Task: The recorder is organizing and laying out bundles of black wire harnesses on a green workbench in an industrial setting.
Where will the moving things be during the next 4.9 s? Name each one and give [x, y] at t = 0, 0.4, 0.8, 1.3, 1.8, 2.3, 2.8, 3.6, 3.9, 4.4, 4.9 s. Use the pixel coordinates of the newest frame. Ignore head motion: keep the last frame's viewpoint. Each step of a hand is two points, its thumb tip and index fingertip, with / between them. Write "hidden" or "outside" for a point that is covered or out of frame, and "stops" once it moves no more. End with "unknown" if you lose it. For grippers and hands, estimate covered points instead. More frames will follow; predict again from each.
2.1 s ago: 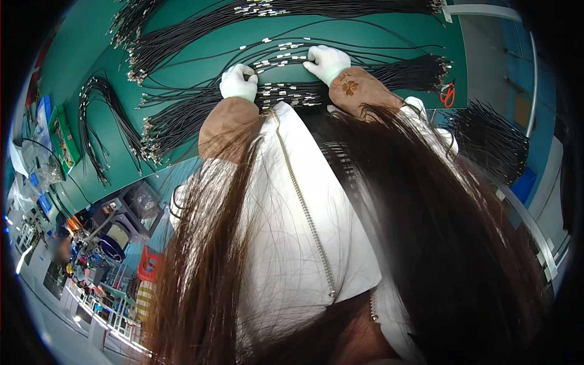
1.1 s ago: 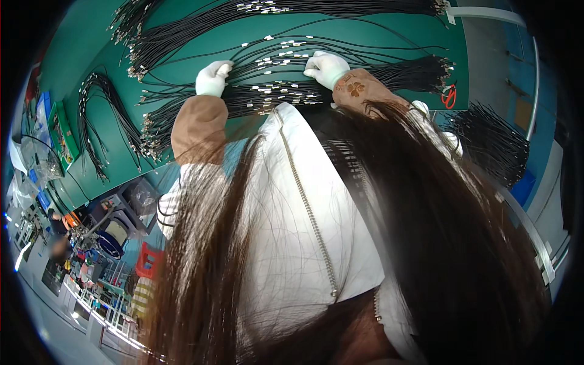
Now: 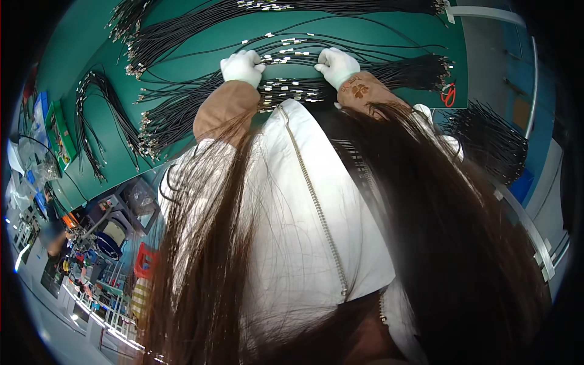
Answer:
left hand: [262, 66]/[257, 63] [268, 85]/[262, 78] [271, 74]/[264, 73] [227, 70]/[232, 72] [259, 77]/[261, 71] [254, 65]/[255, 59] [238, 78]/[238, 75] [265, 65]/[260, 61] [259, 87]/[258, 82] [258, 78]/[259, 74] [266, 77]/[261, 74]
right hand: [318, 66]/[323, 64] [317, 62]/[326, 60] [310, 68]/[316, 64] [305, 75]/[304, 72] [305, 79]/[305, 76] [310, 64]/[315, 60] stops

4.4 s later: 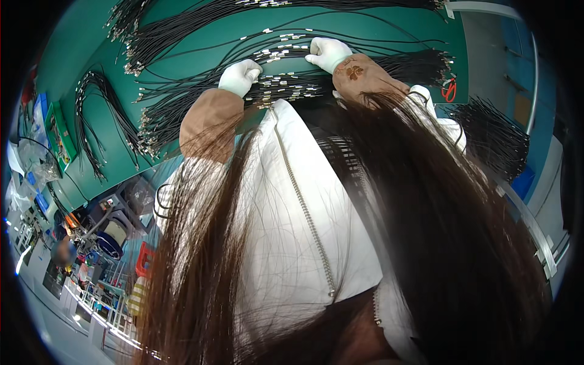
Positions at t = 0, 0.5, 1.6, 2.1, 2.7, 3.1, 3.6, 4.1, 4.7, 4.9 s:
left hand: [256, 74]/[258, 70] [264, 73]/[260, 70] [248, 65]/[246, 62] [248, 63]/[245, 61] [246, 74]/[244, 61] [247, 69]/[241, 62] [250, 76]/[245, 74] [251, 74]/[245, 72] [255, 72]/[248, 69] [256, 72]/[247, 69]
right hand: [308, 58]/[316, 54] [308, 58]/[314, 53] [302, 55]/[307, 51] [296, 69]/[304, 61] [296, 57]/[303, 52] [299, 63]/[304, 55] stops

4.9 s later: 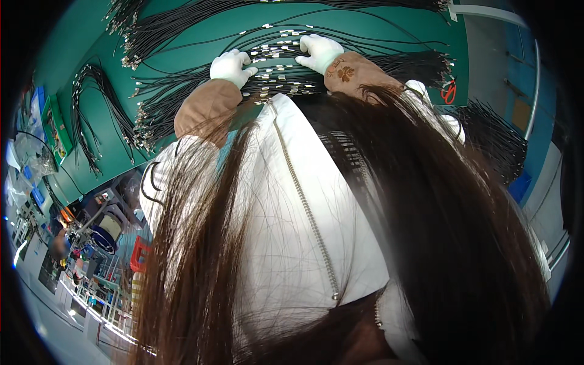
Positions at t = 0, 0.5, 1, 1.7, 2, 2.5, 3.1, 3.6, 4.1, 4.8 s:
left hand: [255, 68]/[246, 64] [257, 66]/[247, 63] [251, 75]/[248, 62] [249, 68]/[249, 64] [250, 73]/[250, 64] [252, 76]/[249, 73] [253, 67]/[249, 65] [250, 79]/[251, 72] [252, 69]/[249, 65] [236, 77]/[238, 72]
right hand: [299, 59]/[304, 48] [300, 62]/[305, 49] [300, 61]/[305, 49] [301, 70]/[304, 50] [299, 61]/[304, 47] [300, 61]/[304, 49] [298, 71]/[303, 49] [298, 62]/[302, 48] stops

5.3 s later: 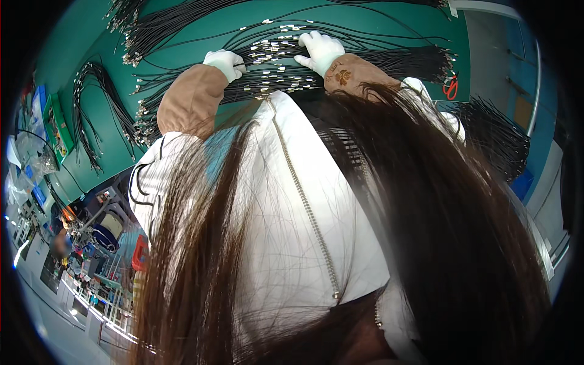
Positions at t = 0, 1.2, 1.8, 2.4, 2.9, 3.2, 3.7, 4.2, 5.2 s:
left hand: [237, 74]/[241, 68] [242, 73]/[240, 67] [241, 63]/[235, 54] [257, 85]/[255, 75] [257, 73]/[255, 70] [257, 76]/[254, 73] [232, 97]/[209, 85] [228, 95]/[203, 87] [212, 109]/[189, 95]
right hand: [297, 57]/[302, 43] [295, 60]/[302, 42] [296, 52]/[298, 36] [318, 57]/[317, 49] [307, 72]/[309, 69] [308, 72]/[309, 67] [367, 87]/[369, 67] [400, 80]/[394, 65] [408, 78]/[399, 61]

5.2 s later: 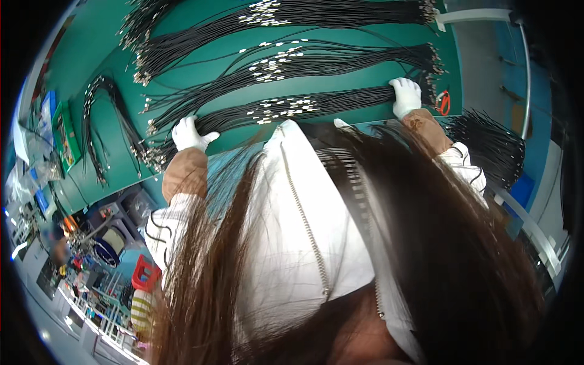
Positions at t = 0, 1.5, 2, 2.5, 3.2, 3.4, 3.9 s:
left hand: [216, 134]/[195, 119] [247, 111]/[242, 103] [214, 126]/[198, 116] [206, 137]/[191, 128] [202, 139]/[198, 120] [210, 122]/[189, 117] [191, 124]/[179, 125]
right hand: [400, 99]/[391, 83] [335, 91]/[338, 78] [306, 99]/[307, 93] [308, 97]/[309, 92] stops

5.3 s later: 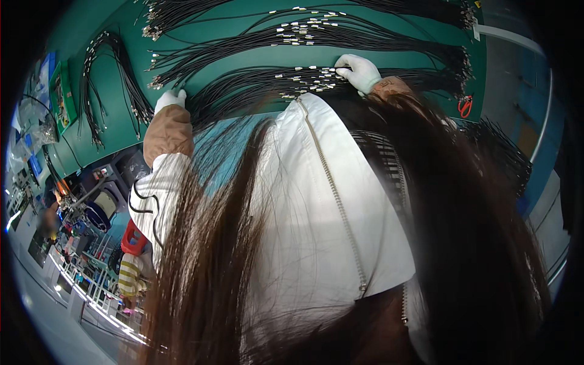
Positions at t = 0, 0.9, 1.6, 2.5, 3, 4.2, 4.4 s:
bundle of black cables with white labels: [307, 80] [318, 78] [310, 79] [309, 80] [311, 82] [317, 80] [320, 79]
few black cables with white labels: hidden hidden hidden hidden hidden [374, 57] [408, 62]
left hand: [183, 89]/[175, 94] [294, 79]/[291, 75] [281, 81]/[280, 70] [291, 73]/[292, 63] [294, 82]/[293, 77] [241, 85]/[235, 83] [249, 87]/[244, 85]
right hand: [339, 72]/[340, 67] [354, 75]/[349, 63] [329, 69]/[328, 66] [323, 75]/[321, 65] [329, 82]/[326, 73] [492, 79]/[493, 71] [496, 88]/[498, 86]

